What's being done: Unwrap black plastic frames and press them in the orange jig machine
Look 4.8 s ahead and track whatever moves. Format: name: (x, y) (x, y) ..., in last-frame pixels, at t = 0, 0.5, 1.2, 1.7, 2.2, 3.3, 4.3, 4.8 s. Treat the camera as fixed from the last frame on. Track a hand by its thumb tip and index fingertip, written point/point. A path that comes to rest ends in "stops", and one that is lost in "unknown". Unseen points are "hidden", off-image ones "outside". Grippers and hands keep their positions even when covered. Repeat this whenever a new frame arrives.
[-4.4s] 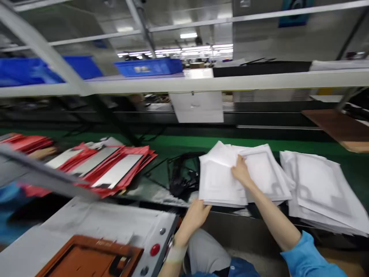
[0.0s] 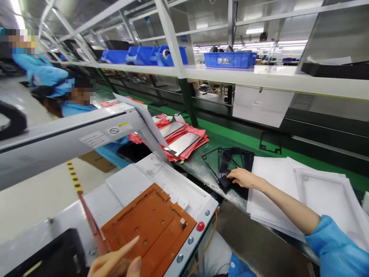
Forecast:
orange hinged jig lid: hidden (74, 267) (99, 254) (152, 219) hidden hidden hidden hidden
black plastic frame: (218, 167) (212, 162) (150, 230) (166, 218) stops
stack of empty white foam sleeves: (274, 192) (274, 192) (274, 192) (274, 192) (274, 192) (313, 173) outside outside
bunch of white foam sleeves: (329, 204) (329, 204) (329, 204) (329, 204) (329, 204) (329, 204) (301, 207) (310, 204)
bunch of black plastic frames: (329, 204) (329, 204) (329, 204) (329, 204) (329, 204) (329, 204) (302, 207) (310, 208)
right hand: (234, 182)/(227, 180) (217, 172)/(214, 167) (172, 254)/(160, 267) outside/(181, 263) (334, 213)/(346, 206) (304, 237)/(300, 198) outside (346, 205)/(332, 203)

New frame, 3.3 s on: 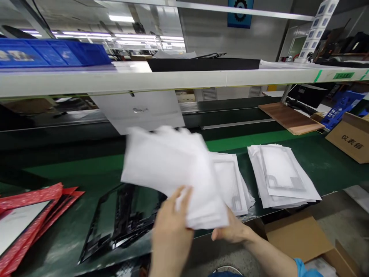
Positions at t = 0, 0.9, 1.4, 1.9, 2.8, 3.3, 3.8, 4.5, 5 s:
stack of empty white foam sleeves: (176, 175) (295, 172) stops
bunch of white foam sleeves: (227, 182) (224, 185) (218, 184) (175, 179) (185, 138) (177, 160) (167, 185) (216, 148) (205, 179)
bunch of black plastic frames: (227, 182) (224, 185) (219, 188) (176, 191) (175, 174) (173, 180) (152, 204) (119, 198) (134, 197)
left hand: (179, 215)/(186, 195) (212, 180)/(206, 185) (206, 188)/(202, 182) (155, 194)/(172, 182) (158, 177)/(164, 173) (157, 179)/(158, 179) (153, 194)/(156, 194) (101, 188)/(101, 196) (109, 195)/(90, 201)
right hand: (204, 234)/(205, 189) (268, 187)/(265, 177) (230, 172)/(228, 173) (160, 170)/(166, 170) unknown

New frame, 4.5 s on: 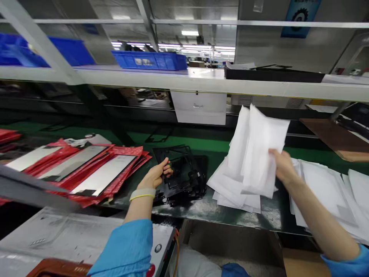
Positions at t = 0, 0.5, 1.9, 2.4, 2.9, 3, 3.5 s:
bunch of white foam sleeves: (257, 152) (237, 178) hidden hidden hidden hidden hidden
left hand: (169, 158)/(169, 164) (173, 165)/(161, 165) outside outside unknown
right hand: (268, 150)/(267, 150) (248, 177)/(257, 171) unknown

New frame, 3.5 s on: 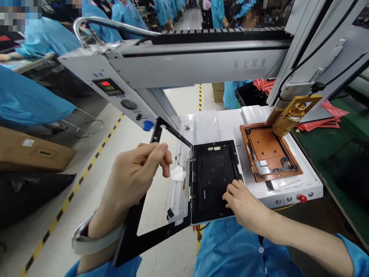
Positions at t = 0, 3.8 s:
black hinged jig lid: (159, 192) (199, 189)
left hand: (166, 146)/(169, 166) (176, 222)/(173, 225)
right hand: (232, 203)/(227, 207) (267, 223)/(263, 219)

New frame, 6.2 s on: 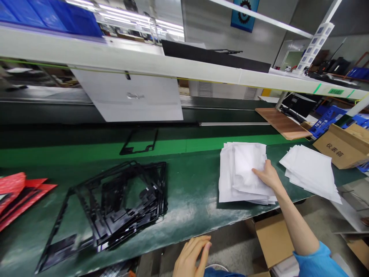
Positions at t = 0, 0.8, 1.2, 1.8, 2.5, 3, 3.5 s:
bunch of foam-wrapped frames: (249, 169) (227, 173) (192, 188) (226, 177) (225, 169) (157, 217) (165, 205)
left hand: (207, 248)/(211, 247) (212, 195)/(217, 198) (198, 201)/(198, 199) (218, 191)/(215, 183) (216, 195)/(199, 179) (167, 187)/(178, 181) unknown
right hand: (254, 169)/(261, 164) (232, 176)/(242, 156) (204, 205)/(207, 170) (237, 168)/(240, 170) (240, 155)/(235, 156) (194, 174)/(186, 172) (168, 175)/(177, 169)

